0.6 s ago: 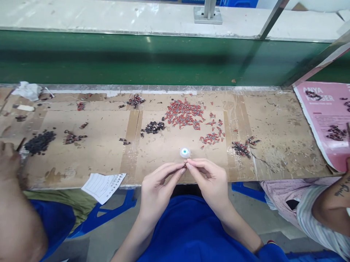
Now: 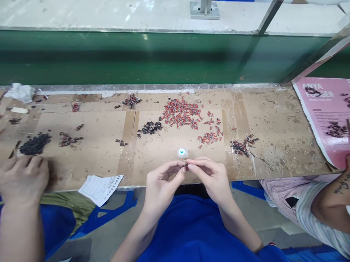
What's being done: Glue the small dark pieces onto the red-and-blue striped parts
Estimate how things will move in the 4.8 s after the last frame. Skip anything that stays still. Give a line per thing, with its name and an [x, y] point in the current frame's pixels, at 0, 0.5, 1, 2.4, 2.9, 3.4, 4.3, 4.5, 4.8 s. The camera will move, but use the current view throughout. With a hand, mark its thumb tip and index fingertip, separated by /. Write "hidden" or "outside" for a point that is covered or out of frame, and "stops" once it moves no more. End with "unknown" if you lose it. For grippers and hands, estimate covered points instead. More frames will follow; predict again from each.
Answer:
clear glue bottle with blue tip: [182, 154] [182, 154] [182, 154] [189, 155] [206, 156] [204, 153] [198, 148] stops
small dark piece: [123, 144] [123, 144] [123, 144] [157, 155] [176, 162] [178, 161] [179, 152] stops
left hand: [187, 168]/[187, 165] [190, 168]/[190, 165] [192, 172]/[194, 164] [159, 155]/[158, 155] [181, 161]/[179, 163] [173, 160]/[177, 161] [176, 152]/[179, 153] stops
right hand: [187, 166]/[184, 163] [193, 167]/[185, 163] [198, 167]/[191, 163] [184, 161]/[189, 153] [210, 151]/[205, 152] [200, 152]/[200, 152] [196, 146]/[197, 150] stops

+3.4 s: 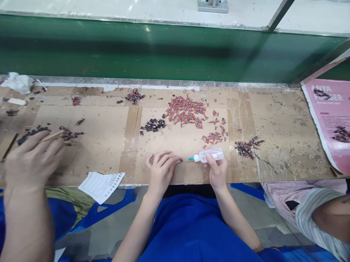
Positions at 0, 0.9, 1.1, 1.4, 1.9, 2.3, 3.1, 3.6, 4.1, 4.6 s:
clear glue bottle with blue tip: [209, 155] [203, 150] [202, 149] [202, 149] [201, 149] [206, 149] [188, 155] stops
small dark piece: [180, 160] [182, 151] [183, 151] [183, 151] [182, 151] [182, 151] [167, 159] [188, 170] [195, 171] [196, 169]
red-and-blue striped part: hidden hidden hidden hidden hidden hidden [204, 138] [197, 168] stops
left hand: [176, 159]/[180, 160] [179, 152]/[182, 153] [179, 151]/[182, 153] [180, 151]/[182, 153] [179, 151]/[182, 153] [178, 151]/[182, 152] [163, 162]/[165, 159] [180, 171]/[187, 169] [188, 173]/[194, 172] [192, 173]/[195, 169]
right hand: [205, 153]/[205, 153] [200, 147]/[201, 151] [199, 147]/[200, 150] [200, 146]/[200, 151] [199, 147]/[199, 151] [201, 150]/[204, 150] [201, 136]/[198, 139] [200, 169]/[191, 163] [197, 171]/[193, 172] [198, 171]/[195, 174]

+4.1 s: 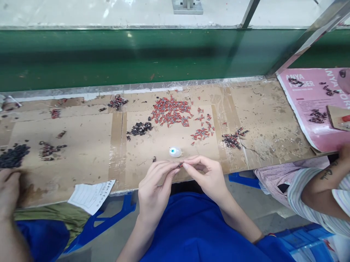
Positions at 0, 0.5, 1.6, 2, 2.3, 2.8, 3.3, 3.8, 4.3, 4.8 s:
clear glue bottle with blue tip: [175, 152] [175, 152] [175, 152] [176, 152] [195, 148] [193, 153] [190, 153] [192, 153] [191, 153] [175, 154]
small dark piece: [154, 159] [154, 159] [154, 159] [158, 161] [164, 161] [171, 159] [172, 158] [172, 157] [172, 157] [161, 157]
left hand: [175, 168]/[181, 166] [180, 168]/[182, 164] [144, 160]/[156, 155] [152, 160]/[163, 159] [159, 161]/[166, 161] [170, 160]/[173, 160] [171, 160]/[172, 161] [171, 159]/[172, 161] [171, 159]/[172, 161] [158, 160]/[160, 160]
right hand: [183, 165]/[180, 166] [184, 165]/[181, 168] [219, 141]/[222, 134] [173, 159]/[177, 151] [192, 153]/[195, 147] [190, 152]/[194, 156] [187, 154]/[193, 159] [189, 152]/[194, 158] [188, 152]/[192, 158] [171, 159]/[180, 152]

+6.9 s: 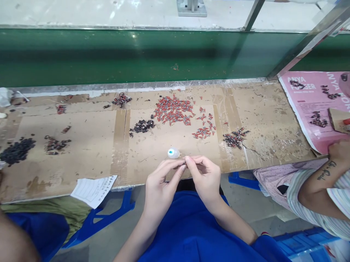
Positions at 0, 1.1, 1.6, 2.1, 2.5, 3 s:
left hand: [184, 167]/[188, 162] [187, 163]/[189, 162] [188, 163]/[188, 164] [182, 163]/[185, 162] [182, 172]/[184, 168] [74, 127]/[30, 135]
right hand: [186, 159]/[184, 164] [191, 155]/[186, 162] [190, 163]/[187, 163] [189, 162]/[183, 161] [188, 171]/[182, 168] [237, 133]/[238, 132]

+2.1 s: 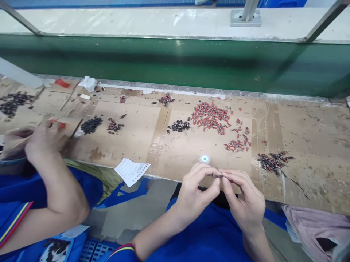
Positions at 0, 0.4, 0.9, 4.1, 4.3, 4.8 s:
small dark piece: [219, 176] [225, 186] hidden hidden hidden hidden
red-and-blue striped part: [220, 176] [226, 187] hidden hidden hidden hidden
bunch of dark and red pieces: [114, 127] [114, 127] [114, 125] [285, 164] stops
left hand: [218, 178]/[221, 179] [221, 189]/[226, 187] [130, 119]/[103, 119] [187, 159]/[193, 155] [282, 192]/[302, 192] [185, 129]/[178, 118]
right hand: [224, 179]/[220, 177] [223, 189]/[221, 185] [280, 161]/[280, 159] [278, 181]/[257, 168] [284, 176]/[271, 171] [236, 167]/[246, 150]

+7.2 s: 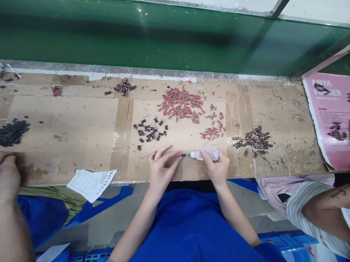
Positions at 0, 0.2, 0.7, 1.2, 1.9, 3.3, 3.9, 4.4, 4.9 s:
clear glue bottle with blue tip: [205, 154] [205, 154] [206, 154] [206, 154] [193, 148] [193, 148] [193, 148] [193, 148] [202, 148]
small dark piece: [184, 155] [184, 155] [184, 155] [184, 154] [183, 155] [191, 177] [194, 178] [156, 158] [154, 155]
red-and-blue striped part: hidden hidden hidden hidden hidden [192, 176] [195, 177] [158, 157] [155, 155]
small dark and red piece: hidden hidden hidden hidden hidden [81, 133] [81, 133] [81, 133] [74, 128]
left hand: [180, 156]/[181, 155] [180, 156]/[181, 155] [180, 156]/[181, 156] [179, 156]/[181, 156] [180, 157]/[181, 154] [185, 177]/[191, 176] [189, 177]/[191, 174] [156, 159]/[159, 158] [91, 132]/[97, 127]
right hand: [201, 151]/[202, 156] [200, 150]/[201, 155] [202, 150]/[202, 153] [202, 150]/[202, 153] [190, 162]/[203, 139] [192, 175]/[192, 177] [195, 177]/[196, 173] [193, 157]/[202, 144] [194, 152]/[199, 146]

